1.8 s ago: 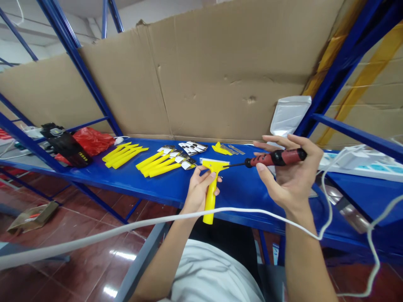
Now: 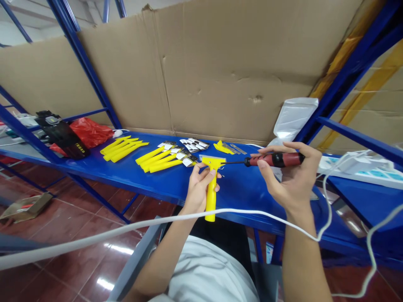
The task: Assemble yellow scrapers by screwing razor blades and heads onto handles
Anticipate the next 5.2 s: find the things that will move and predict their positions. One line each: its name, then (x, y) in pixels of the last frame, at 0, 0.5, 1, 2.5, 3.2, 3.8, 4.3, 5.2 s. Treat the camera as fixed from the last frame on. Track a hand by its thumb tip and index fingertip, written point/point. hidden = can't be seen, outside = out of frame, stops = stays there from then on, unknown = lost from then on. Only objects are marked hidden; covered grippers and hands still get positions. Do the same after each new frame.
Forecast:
right hand: (252, 166)/(282, 145) (250, 166)/(281, 145) (250, 167)/(281, 146) (250, 168)/(286, 143) (248, 169)/(281, 146) (247, 170)/(277, 147) (246, 173)/(274, 147) (249, 167)/(285, 153)

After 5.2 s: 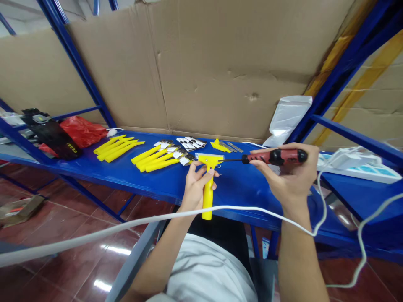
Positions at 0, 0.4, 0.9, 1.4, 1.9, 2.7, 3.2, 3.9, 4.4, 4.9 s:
red and black screwdriver: (269, 157) (272, 156) (301, 154) (324, 158) (285, 161) (278, 163) (276, 164) (275, 164) (269, 161) (279, 160)
left hand: (219, 170)/(204, 164) (218, 170)/(204, 164) (220, 171)/(208, 164) (224, 173)/(209, 165) (224, 173)/(209, 165) (224, 173)/(210, 166) (224, 172)/(210, 166) (224, 172)/(210, 166) (226, 175)/(210, 167) (226, 175)/(210, 167)
right hand: (247, 165)/(282, 150) (250, 160)/(287, 150) (281, 150)/(315, 150) (304, 155)/(353, 150) (260, 165)/(306, 155) (253, 168)/(303, 155) (248, 172)/(298, 158) (248, 171)/(295, 157) (244, 169)/(285, 148) (253, 171)/(303, 144)

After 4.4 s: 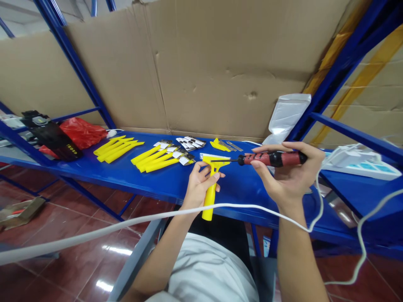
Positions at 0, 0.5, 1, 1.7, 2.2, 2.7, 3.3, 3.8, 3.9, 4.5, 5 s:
red and black screwdriver: (267, 159) (277, 158) (277, 157) (277, 160) (267, 160) (268, 158) (272, 158) (270, 157) (268, 155) (270, 158) (268, 159)
left hand: (225, 174)/(209, 166) (225, 174)/(209, 166) (225, 175)/(208, 166) (231, 177)/(215, 169) (230, 175)/(216, 170) (231, 177)/(217, 171) (232, 177)/(218, 171) (232, 176)/(216, 171) stops
right hand: (243, 168)/(282, 147) (251, 169)/(300, 142) (249, 169)/(297, 141) (244, 171)/(295, 144) (238, 173)/(285, 140) (241, 173)/(291, 140) (244, 170)/(290, 144) (241, 173)/(289, 140) (242, 172)/(288, 138) (237, 171)/(291, 141) (236, 172)/(292, 138)

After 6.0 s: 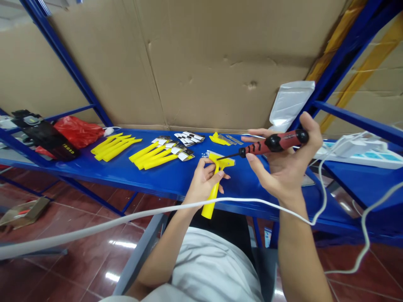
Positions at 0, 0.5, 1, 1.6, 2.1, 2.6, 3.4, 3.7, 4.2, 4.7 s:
red and black screwdriver: (268, 145) (267, 145) (267, 148) (264, 145) (261, 145) (262, 146) (260, 146) (259, 146) (261, 148) (261, 150)
right hand: (236, 167)/(299, 119) (239, 164)/(293, 124) (239, 164)/(294, 127) (237, 168)/(288, 121) (239, 165)/(286, 121) (240, 165)/(283, 124) unknown

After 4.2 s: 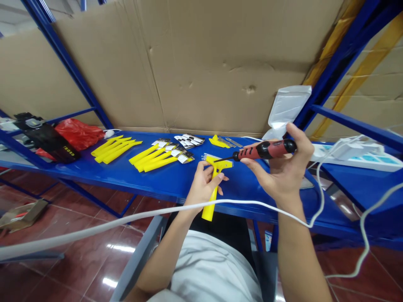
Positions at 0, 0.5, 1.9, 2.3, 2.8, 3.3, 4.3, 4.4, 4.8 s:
yellow scraper: (213, 181) (214, 181) (212, 181) (212, 180) (212, 180) (212, 179) (216, 177) (217, 176) (223, 174)
red and black screwdriver: (259, 151) (259, 153) (260, 154) (261, 154) (262, 153) (270, 152) (253, 153) (253, 154) (256, 151)
left hand: (230, 172)/(213, 167) (230, 172)/(214, 167) (229, 172)/(213, 165) (229, 172)/(213, 165) (229, 173)/(213, 165) (226, 169)/(212, 162) (225, 172)/(212, 158) (226, 173)/(212, 158) (230, 174)/(224, 167)
right hand: (238, 166)/(286, 129) (238, 165)/(277, 135) (239, 163)/(275, 141) (239, 163)/(275, 142) (239, 164)/(276, 142) (247, 158)/(285, 142) (242, 161)/(243, 155) (240, 165)/(241, 158) (244, 161)/(247, 158)

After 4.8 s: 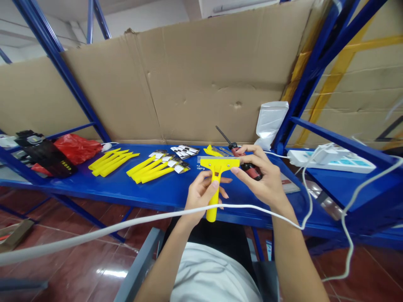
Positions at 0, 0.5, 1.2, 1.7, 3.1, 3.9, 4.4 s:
yellow scraper: (215, 181) (212, 169) (204, 167) (197, 173) (226, 157) (244, 148) (267, 137)
red and black screwdriver: (242, 159) (255, 154) (252, 154) (251, 155) (256, 146) (280, 143) (312, 144)
black and white blade sleeve: hidden hidden hidden hidden hidden (195, 145) (210, 139)
left hand: (221, 181)/(217, 175) (216, 178)/(220, 175) (206, 174)/(217, 173) (197, 174)/(205, 177) (204, 158)/(204, 165) (200, 152)/(191, 136) (213, 161)/(205, 123)
right hand: (233, 168)/(236, 165) (242, 158)/(244, 151) (241, 157)/(241, 156) (239, 158)/(240, 157) (250, 155)/(255, 162) (267, 147)/(269, 155) (302, 149)/(295, 158)

